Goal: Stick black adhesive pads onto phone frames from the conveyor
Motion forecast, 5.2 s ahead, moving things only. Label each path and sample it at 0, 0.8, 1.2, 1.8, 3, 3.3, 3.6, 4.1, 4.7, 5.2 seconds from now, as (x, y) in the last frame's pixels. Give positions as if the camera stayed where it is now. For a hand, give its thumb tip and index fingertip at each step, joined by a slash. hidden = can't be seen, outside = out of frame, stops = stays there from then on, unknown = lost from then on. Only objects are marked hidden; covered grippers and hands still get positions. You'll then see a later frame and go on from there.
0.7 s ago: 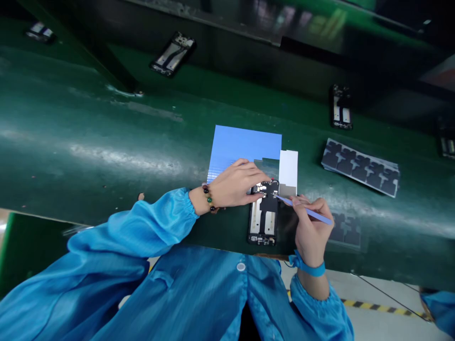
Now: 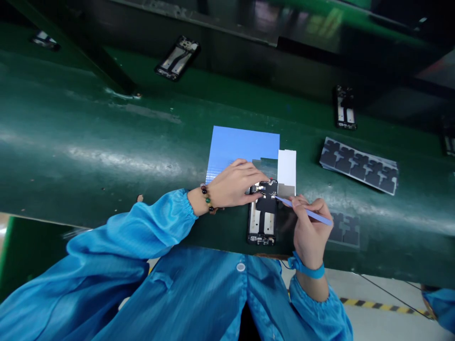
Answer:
purple tweezers: (304, 210) (304, 209) (327, 209) (335, 202) (326, 202) (321, 188) (318, 188) (333, 188) (336, 190) (347, 196)
black phone frame: (262, 212) (262, 212) (263, 213) (273, 246) (289, 72) (289, 72) (289, 72) (289, 72) (291, 72) (297, 91)
black adhesive pad: (267, 202) (268, 201) (266, 202) (268, 221) (291, 66) (291, 66) (291, 66) (291, 66) (305, 75) (316, 82)
left hand: (262, 193)/(268, 183) (262, 193)/(268, 184) (260, 194)/(275, 188) (254, 256)/(266, 258) (254, 121)/(255, 113) (280, 195)/(281, 191) (279, 193)/(281, 190) (281, 190)/(283, 187) (302, 90)/(279, 72) (280, 93)/(273, 98)
right hand: (295, 200)/(306, 213) (293, 199)/(303, 211) (322, 201)/(328, 210) (335, 196)/(331, 199) (320, 197)/(322, 197) (313, 184)/(322, 187) (308, 184)/(317, 187) (328, 183)/(334, 188) (334, 184)/(338, 190) (342, 191)/(346, 196)

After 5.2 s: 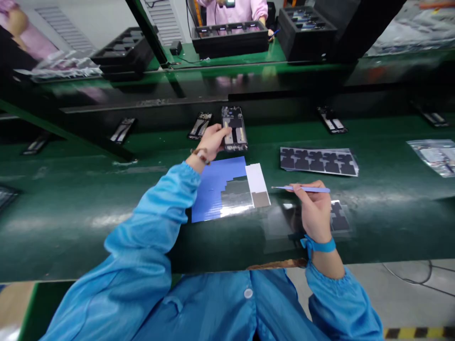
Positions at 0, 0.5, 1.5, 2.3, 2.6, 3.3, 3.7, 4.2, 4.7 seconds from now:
purple tweezers: (302, 189) (269, 205) (266, 205) (265, 206) (266, 207) (314, 195) (309, 191) (304, 190) (272, 163)
black phone frame: (234, 128) (210, 184) (195, 188) (198, 188) (202, 184) (212, 172) (261, 122) (264, 125) (264, 125)
black phone frame: (200, 125) (200, 125) (200, 125) (200, 125) (200, 125) (200, 125) (200, 125) (223, 121) (218, 195)
black adhesive pad: (236, 122) (213, 177) (206, 180) (208, 181) (210, 177) (216, 164) (263, 119) (266, 122) (266, 122)
left hand: (230, 130)/(229, 134) (236, 197)/(226, 168) (235, 212)/(231, 168) (236, 218)/(235, 170) (239, 214)/(235, 169) (244, 191)/(250, 163) (268, 125)/(267, 126) (235, 125)/(226, 121) (226, 186)/(223, 160)
right hand: (294, 185)/(304, 189) (259, 204)/(269, 206) (256, 205)/(265, 207) (256, 206)/(264, 207) (255, 207)/(265, 208) (302, 189)/(316, 194) (302, 185)/(312, 190) (298, 186)/(306, 190) (265, 162)/(275, 162)

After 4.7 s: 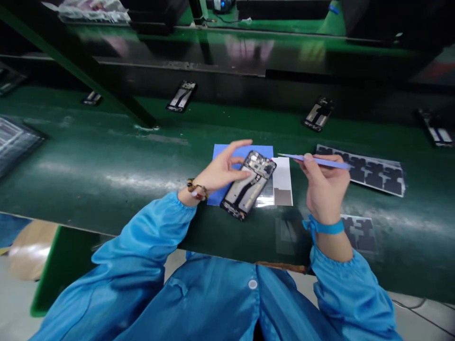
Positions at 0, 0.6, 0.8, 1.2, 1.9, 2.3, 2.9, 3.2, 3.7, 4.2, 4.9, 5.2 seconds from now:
purple tweezers: (315, 161) (283, 168) (282, 168) (291, 193) (302, 199) (328, 215) (368, 238) (368, 237) (333, 215) (296, 210) stops
black phone frame: (248, 185) (262, 212) (260, 214) (260, 214) (261, 214) (261, 215) (259, 209) (259, 209) (260, 217) stops
black adhesive pad: hidden hidden hidden hidden hidden hidden (323, 228) (322, 227) (287, 197) (261, 204) stops
left hand: (255, 176)/(254, 146) (259, 196)/(262, 185) (259, 198)/(264, 186) (256, 197)/(260, 188) (256, 199)/(259, 195) (263, 207)/(262, 208) (305, 265)/(305, 238) (304, 264)/(304, 239) (268, 201)/(269, 194) (256, 199)/(262, 187) stops
right hand: (308, 158)/(318, 161) (276, 165)/(287, 168) (274, 164)/(285, 167) (284, 188)/(297, 193) (292, 193)/(304, 200) (325, 210)/(335, 217) (357, 231)/(375, 241) (356, 230)/(374, 239) (324, 209)/(342, 220) (288, 202)/(300, 213) stops

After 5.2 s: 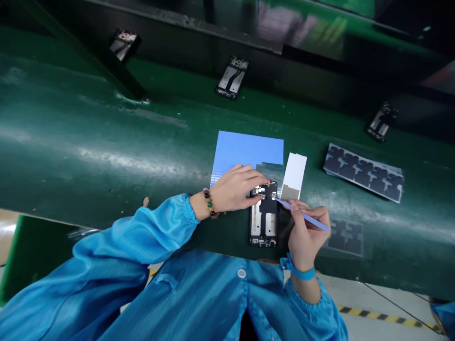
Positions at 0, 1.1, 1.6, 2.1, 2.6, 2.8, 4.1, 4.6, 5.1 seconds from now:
purple tweezers: (302, 214) (325, 201) (327, 201) (291, 253) (296, 253) (319, 237) (326, 232) (328, 181) (299, 161)
black phone frame: (264, 214) (264, 217) (264, 217) (264, 212) (265, 214) (264, 217) (325, 98) stops
black phone frame: (232, 77) (232, 77) (232, 77) (232, 77) (232, 77) (232, 77) (269, 84) (259, 161) (260, 215)
black adhesive pad: (268, 203) hidden hidden (329, 92) stops
left hand: (261, 196)/(268, 184) (283, 213)/(286, 193) (283, 214)/(287, 194) (251, 249)/(252, 247) (252, 248)/(254, 246) (250, 261)/(252, 251) (276, 97)/(264, 78) (267, 161)/(258, 143) (269, 202)/(268, 181)
right hand: (294, 204)/(305, 216) (316, 195)/(329, 203) (318, 197)/(330, 205) (282, 246)/(293, 254) (289, 244)/(300, 252) (312, 231)/(323, 241) (318, 227)/(316, 221) (322, 179)/(324, 174) (290, 161)/(302, 157)

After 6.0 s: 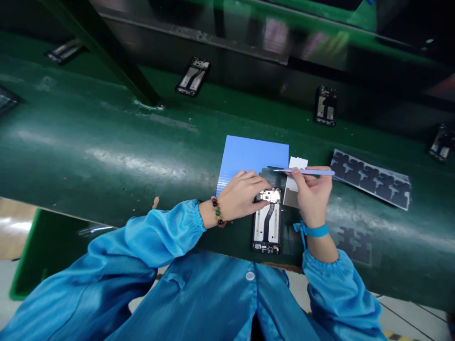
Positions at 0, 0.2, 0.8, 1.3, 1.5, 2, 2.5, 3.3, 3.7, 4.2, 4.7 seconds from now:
purple tweezers: (304, 171) (296, 168) (308, 217) (300, 203) (301, 203) (363, 239) (389, 253) (407, 259) (339, 225) (308, 213) (308, 210)
black phone frame: (267, 221) (266, 220) (267, 220) (266, 220) (267, 219) (267, 218) (265, 212) (265, 212) (266, 217) stops
black adhesive pad: (345, 241) (345, 241) (345, 241) (345, 241) (345, 241) (345, 241) (345, 241) (358, 229) (298, 207) (272, 209) (272, 209)
left hand: (268, 201)/(271, 191) (268, 202)/(270, 192) (265, 201)/(270, 193) (263, 201)/(269, 193) (264, 201)/(267, 198) (264, 201)/(266, 200) (317, 266)/(324, 246) (334, 284)/(337, 249) (272, 198)/(275, 188) (265, 200)/(274, 188) (266, 200)/(273, 188)
right hand: (295, 169)/(310, 170) (286, 164)/(300, 165) (293, 211)/(308, 216) (287, 199)/(302, 202) (287, 199)/(301, 201) (351, 228)/(370, 239) (371, 242)/(389, 252) (392, 246)/(409, 258) (327, 217)/(343, 225) (296, 204)/(311, 213) (295, 202)/(310, 210)

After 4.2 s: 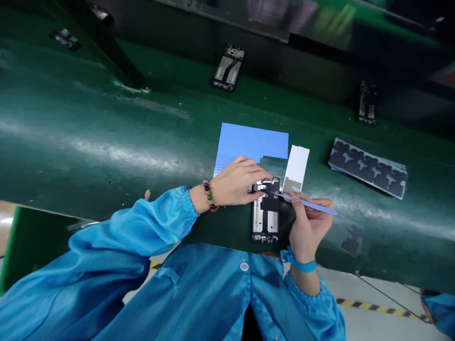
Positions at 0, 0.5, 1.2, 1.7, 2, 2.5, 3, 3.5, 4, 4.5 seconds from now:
purple tweezers: (308, 204) (308, 201) (307, 200) (344, 205) (331, 187) (325, 186) (335, 192) (295, 248) (301, 249) (337, 233)
black phone frame: (265, 210) (266, 210) (266, 210) (266, 209) (267, 212) (267, 212) (267, 212) (266, 208) (267, 209) (272, 224)
black adhesive pad: (270, 200) (271, 200) (270, 200) (270, 199) (270, 199) (270, 199) (270, 199) (270, 199) (270, 199) (276, 208)
left hand: (263, 192)/(273, 178) (265, 192)/(272, 179) (264, 192)/(270, 185) (265, 197)/(280, 184) (283, 205)/(287, 187) (286, 205)/(288, 186) (285, 203)/(289, 185) (257, 246)/(252, 243) (260, 245)/(256, 241) (249, 249)/(245, 248)
right hand: (295, 195)/(310, 203) (295, 193)/(310, 201) (294, 193)/(308, 200) (332, 196)/(347, 205) (317, 182)/(332, 186) (313, 180)/(326, 184) (321, 187)/(335, 193) (280, 243)/(294, 247) (287, 242)/(302, 245) (324, 225)/(339, 231)

